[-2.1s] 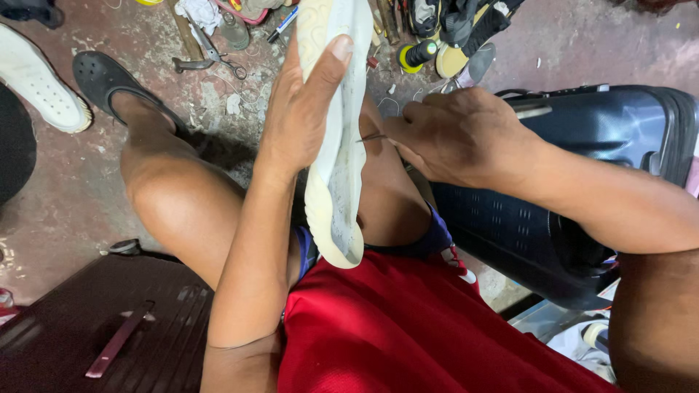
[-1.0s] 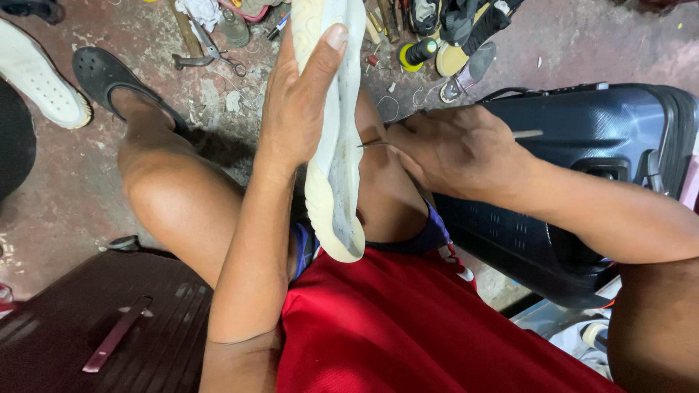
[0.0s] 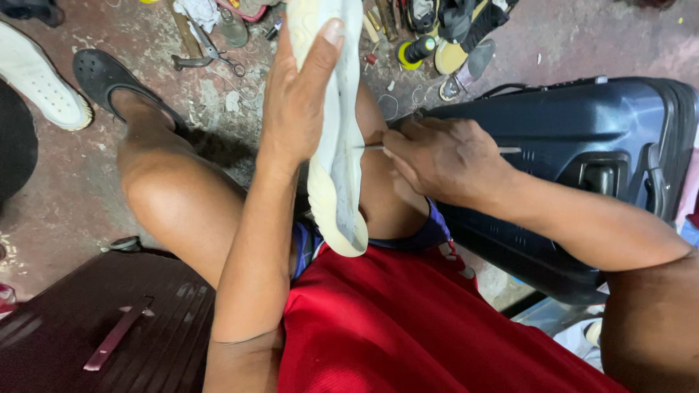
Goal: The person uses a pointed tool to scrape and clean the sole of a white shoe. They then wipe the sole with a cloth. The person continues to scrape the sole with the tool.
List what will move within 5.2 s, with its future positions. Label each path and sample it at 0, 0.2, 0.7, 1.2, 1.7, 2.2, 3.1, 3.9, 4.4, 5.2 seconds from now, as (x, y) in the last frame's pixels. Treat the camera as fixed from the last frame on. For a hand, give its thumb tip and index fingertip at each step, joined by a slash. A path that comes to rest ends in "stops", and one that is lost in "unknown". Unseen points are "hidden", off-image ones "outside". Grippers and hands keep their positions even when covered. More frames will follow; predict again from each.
white shoe sole: (337, 109) (335, 108) (340, 109) (341, 110) (338, 109) (324, 109) (258, 92) (280, 38) (290, 1) outside
pointed metal scraping tool: (437, 147) (433, 140) (433, 148) (430, 154) (427, 155) (421, 136) (358, 86) (381, 51) (397, 58) (429, 76)
left hand: (330, 33)/outside (332, 31)/outside (334, 31)/outside (331, 33)/outside (324, 28)/outside (286, 31)/(312, 3) (133, 53)/(183, 10) (243, 44)/outside outside outside
right hand: (395, 167)/(394, 141) (396, 157)/(398, 141) (393, 151)/(398, 145) (389, 154)/(399, 148) (393, 153)/(401, 149) (403, 137)/(398, 135) (332, 93)/(341, 90) (349, 65)/(350, 60) (370, 53)/(362, 45) (433, 29)/(400, 54)

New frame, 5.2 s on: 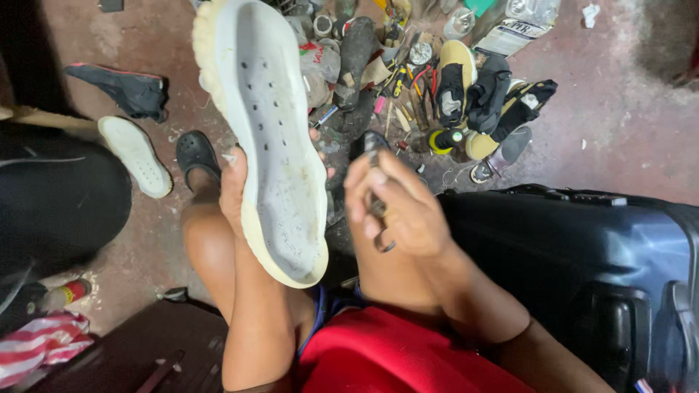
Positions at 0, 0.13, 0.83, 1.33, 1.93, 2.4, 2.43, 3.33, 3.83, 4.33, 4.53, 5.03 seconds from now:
white shoe sole: (271, 142) (274, 155) (292, 174) (294, 167) (295, 165) (298, 167) (298, 166) (297, 168) (281, 177) (292, 182) stops
pointed metal scraping tool: (378, 202) (389, 176) (380, 196) (380, 201) (385, 196) (382, 211) (381, 211) (380, 207) (366, 205) (348, 186) stops
left hand: (229, 155)/(284, 116) (234, 157)/(289, 124) (270, 166)/(294, 126) (271, 159)/(293, 124) (269, 156)/(292, 122) (274, 157)/(294, 123) (274, 157)/(294, 123) (276, 166)/(295, 125) (250, 177)/(278, 125) (260, 197)/(274, 141) (262, 200)/(269, 141) (258, 192)/(272, 140)
right hand: (379, 170)/(357, 185) (384, 173)/(374, 184) (329, 199)/(340, 190) (328, 202)/(339, 195) (332, 201)/(343, 196) (331, 204)/(339, 194) (331, 206)/(338, 195) (332, 202)/(343, 196) (335, 201)/(357, 201) (322, 186)/(339, 187) (327, 196)/(339, 192) (328, 200)/(343, 195)

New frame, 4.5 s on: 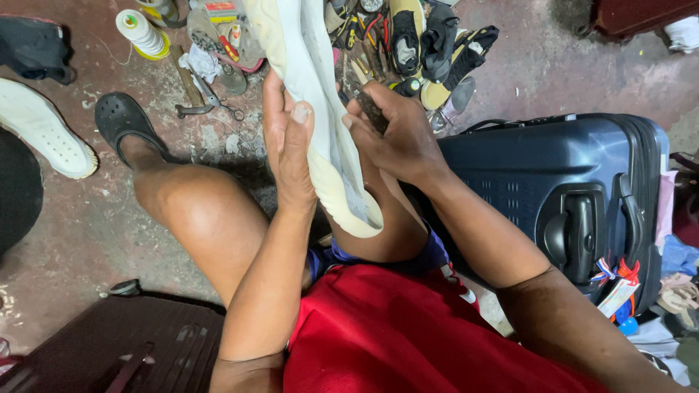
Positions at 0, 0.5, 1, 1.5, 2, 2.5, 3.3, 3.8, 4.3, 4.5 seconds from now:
white shoe sole: (319, 100) (316, 99) (303, 92) (307, 91) (306, 91) (307, 87) (308, 87) (305, 87) (313, 88) (315, 87)
pointed metal scraping tool: (372, 111) (370, 114) (370, 108) (410, 121) (413, 126) (415, 129) (414, 131) (405, 131) (412, 124) (412, 133)
left hand: (303, 110)/(290, 55) (293, 106)/(291, 57) (275, 99)/(276, 51) (288, 86)/(278, 48) (285, 87)/(272, 46) (283, 86)/(270, 46) (287, 86)/(272, 47) (280, 81)/(277, 46) (300, 95)/(289, 41) (301, 95)/(289, 41)
right hand: (348, 122)/(360, 117) (350, 127)/(363, 121) (352, 123)/(366, 110) (364, 129)/(365, 118) (362, 134)/(368, 122) (359, 134)/(364, 119) (363, 128)/(370, 121) (363, 126)/(372, 122) (365, 124)/(375, 122) (364, 132)/(374, 127)

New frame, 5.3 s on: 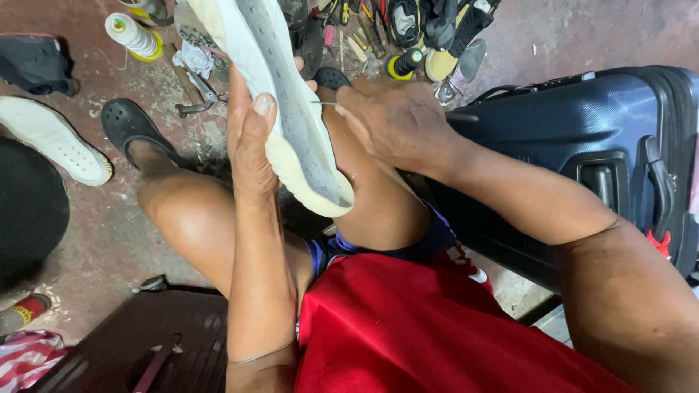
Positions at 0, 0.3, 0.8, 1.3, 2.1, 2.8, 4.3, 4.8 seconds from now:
white shoe sole: (275, 79) (274, 77) (276, 82) (278, 79) (279, 81) (283, 80) (279, 58) (242, 61)
pointed metal scraping tool: (393, 110) (397, 107) (395, 116) (397, 120) (398, 117) (398, 116) (342, 89) (322, 86)
left hand: (264, 102)/(249, 38) (263, 100)/(253, 40) (263, 102)/(254, 41) (266, 100)/(254, 39) (274, 98)/(257, 37) (279, 99)/(261, 41) (271, 95)/(255, 38) (245, 107)/(253, 44)
right hand: (343, 117)/(355, 108) (346, 115)/(358, 108) (343, 123)/(352, 112) (343, 121)/(347, 112) (343, 120)/(349, 110) (344, 120)/(349, 108) (321, 99)/(326, 87) (317, 121)/(328, 100)

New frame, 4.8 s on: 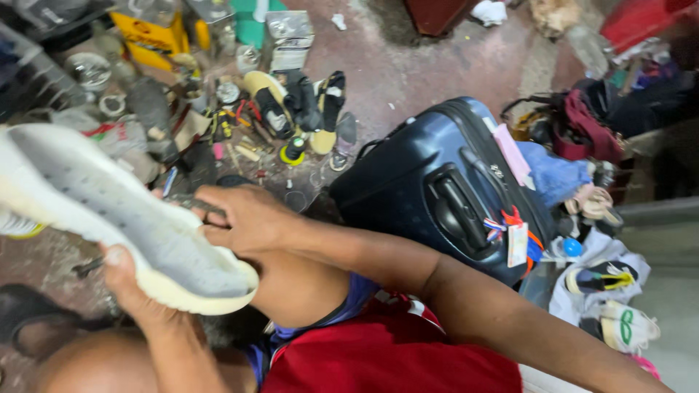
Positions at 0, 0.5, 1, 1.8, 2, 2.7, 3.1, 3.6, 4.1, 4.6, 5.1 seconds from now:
white shoe sole: (109, 216) (124, 228) (108, 204) (118, 227) (129, 225) (123, 219) (124, 219) (123, 218) (117, 221) (114, 226) (117, 221)
pointed metal scraping tool: (199, 205) (204, 205) (206, 208) (258, 210) (253, 212) (247, 209) (249, 205) (257, 216) (257, 214) (219, 218) (225, 210)
left hand: (117, 257)/(119, 197) (102, 262)/(93, 197) (186, 260)/(142, 214) (122, 282)/(116, 211) (135, 274)/(114, 210) (130, 269)/(109, 209) (132, 270)/(108, 208) (133, 269)/(106, 208) (131, 271)/(108, 211) (112, 292)/(105, 215) (136, 293)/(128, 209)
right hand: (204, 235)/(209, 214) (198, 234)/(198, 211) (219, 243)/(207, 211) (219, 234)/(216, 225) (212, 237)/(208, 225) (210, 239)/(191, 229) (205, 236)/(190, 222) (212, 237)/(180, 222) (221, 241)/(214, 231) (202, 240)/(215, 230) (215, 233)/(219, 224)

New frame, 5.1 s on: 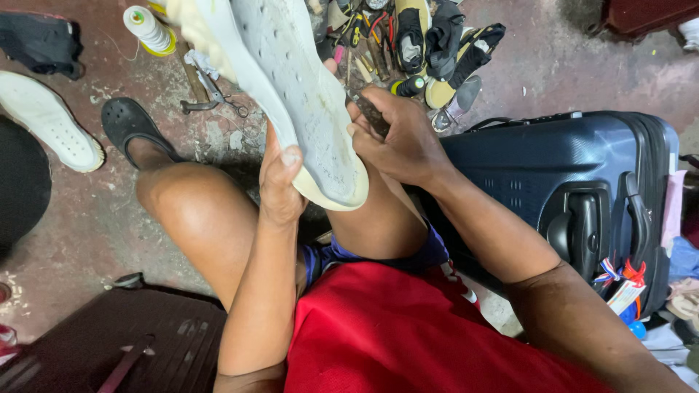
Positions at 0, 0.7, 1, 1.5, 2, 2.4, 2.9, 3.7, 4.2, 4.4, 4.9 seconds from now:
white shoe sole: (286, 74) (292, 74) (286, 72) (285, 69) (278, 68) (260, 74) (184, 149) (317, 238) (296, 207) stops
pointed metal scraping tool: (371, 115) (407, 129) (406, 126) (405, 125) (406, 124) (401, 136) (371, 147) (345, 127) (327, 152) (319, 149) (323, 156)
left hand: (294, 151)/(297, 67) (282, 124)/(287, 68) (278, 124)/(284, 67) (272, 122)/(277, 61) (264, 118)/(279, 61) (245, 135)/(282, 61) (265, 176)/(236, 124) (265, 210)/(321, 155) (227, 190)/(270, 149) stops
right hand: (351, 133)/(359, 125) (360, 137)/(364, 128) (360, 139)/(363, 128) (363, 129)/(369, 120) (358, 138)/(365, 129) (356, 139)/(364, 133) (343, 155)/(351, 134) (335, 151)/(338, 121) (285, 160)/(277, 146) (278, 160)/(262, 142) (289, 170)/(263, 155)

